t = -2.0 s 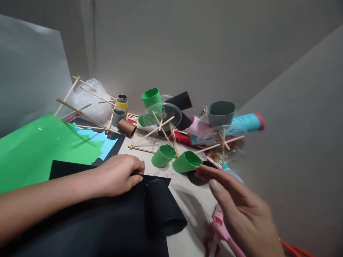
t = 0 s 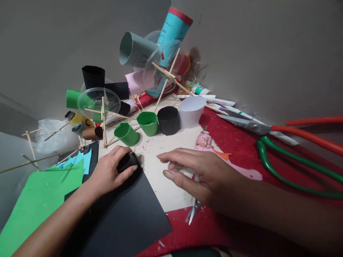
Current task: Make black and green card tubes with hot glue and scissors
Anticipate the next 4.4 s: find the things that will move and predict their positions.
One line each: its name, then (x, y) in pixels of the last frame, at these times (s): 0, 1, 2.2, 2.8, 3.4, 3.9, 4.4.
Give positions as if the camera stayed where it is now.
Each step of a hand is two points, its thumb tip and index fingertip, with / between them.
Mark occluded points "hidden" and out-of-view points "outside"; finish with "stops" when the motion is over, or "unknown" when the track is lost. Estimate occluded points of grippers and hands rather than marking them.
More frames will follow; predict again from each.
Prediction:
left hand: (134, 166)/(133, 154) (139, 172)/(132, 156) (75, 221)/(72, 197) (99, 251)/(96, 230) (109, 248)/outside (120, 189)/(118, 165) (133, 169)/(133, 151)
right hand: (166, 169)/(155, 160) (169, 170)/(156, 164) (172, 189)/(159, 182) (176, 204)/(163, 195) (166, 220)/(159, 207) (168, 217)/(169, 216) (169, 217)/(171, 213)

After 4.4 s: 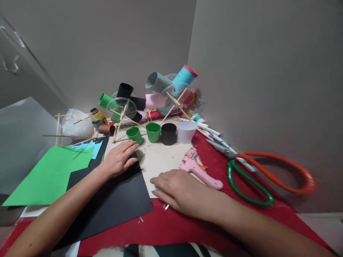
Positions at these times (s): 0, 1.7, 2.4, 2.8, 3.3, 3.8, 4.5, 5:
black card sheet: (114, 200) (115, 201) (103, 203) (99, 206) (110, 206) stops
black card tube: (133, 157) (139, 164) (127, 173) (127, 187) (135, 165) (133, 163) stops
large scissors with green and orange handles: (236, 156) hidden hidden (178, 187) (184, 170) (193, 131) (193, 133) (189, 138)
left hand: (136, 158)/(139, 146) (121, 166)/(122, 161) (109, 167)/(109, 169) (106, 168)/(107, 171) (115, 166)/(118, 158) (130, 160)/(136, 151) (131, 157)/(136, 161) (131, 157)/(136, 162)

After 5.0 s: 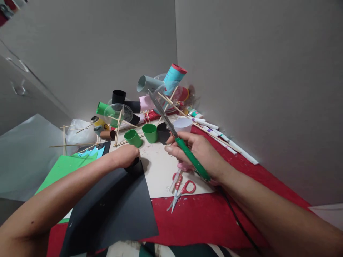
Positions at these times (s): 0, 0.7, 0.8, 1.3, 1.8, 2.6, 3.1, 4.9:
black card sheet: (114, 204) (114, 204) (114, 204) (124, 216) (103, 218) (104, 226) (105, 183) (104, 174)
black card tube: (133, 164) (131, 170) (131, 170) (137, 167) (121, 165) (139, 180) (126, 174) (136, 175)
large scissors with green and orange handles: (176, 137) (177, 142) (176, 142) (175, 150) (169, 158) (168, 149) (167, 149) (170, 156)
left hand: (130, 160)/(136, 165) (118, 162)/(122, 156) (115, 167)/(117, 162) (122, 180)/(122, 174) (103, 176)/(107, 177) (115, 182)/(117, 183) (123, 163)/(128, 163) (144, 184)/(138, 173)
right hand: (161, 150)/(168, 147) (160, 154)/(166, 150) (159, 155)/(166, 151) (161, 162)/(166, 155) (160, 172)/(162, 163) (155, 157)/(159, 158) (155, 158)/(161, 159) (159, 164)/(159, 161)

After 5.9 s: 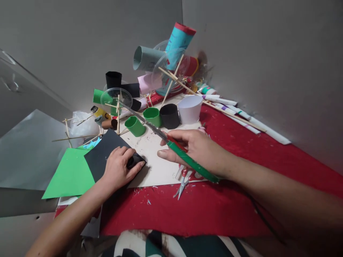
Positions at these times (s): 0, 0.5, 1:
left hand: (143, 162)/(136, 156) (142, 171)/(138, 147) (144, 176)/(142, 149)

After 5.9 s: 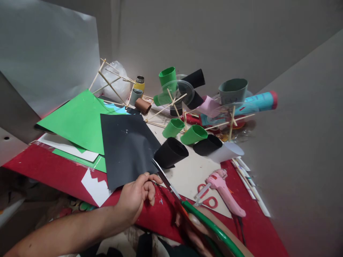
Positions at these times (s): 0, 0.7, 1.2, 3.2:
black card sheet: (128, 150) (125, 150) (127, 151) (118, 133)
black card tube: (170, 153) (169, 150) (172, 153) (133, 166)
left hand: (149, 171)/(160, 183) (150, 172)/(163, 180) (150, 173)/(163, 183) (108, 153)/(105, 159)

